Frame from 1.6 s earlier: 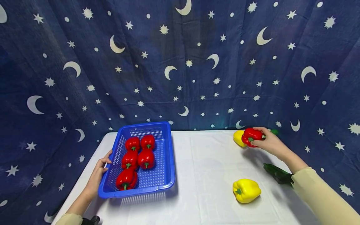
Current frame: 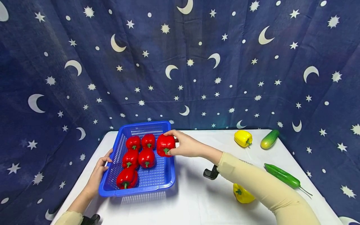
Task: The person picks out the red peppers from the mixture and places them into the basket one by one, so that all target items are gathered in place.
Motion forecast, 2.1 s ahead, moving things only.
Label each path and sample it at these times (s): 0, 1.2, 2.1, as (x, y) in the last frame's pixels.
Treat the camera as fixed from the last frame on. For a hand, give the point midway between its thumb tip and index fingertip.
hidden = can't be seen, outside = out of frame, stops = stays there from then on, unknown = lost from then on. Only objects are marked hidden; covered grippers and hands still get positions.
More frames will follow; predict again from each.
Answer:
red bell pepper: (165, 145) (148, 175) (146, 177)
right hand: (166, 145) (148, 175) (150, 175)

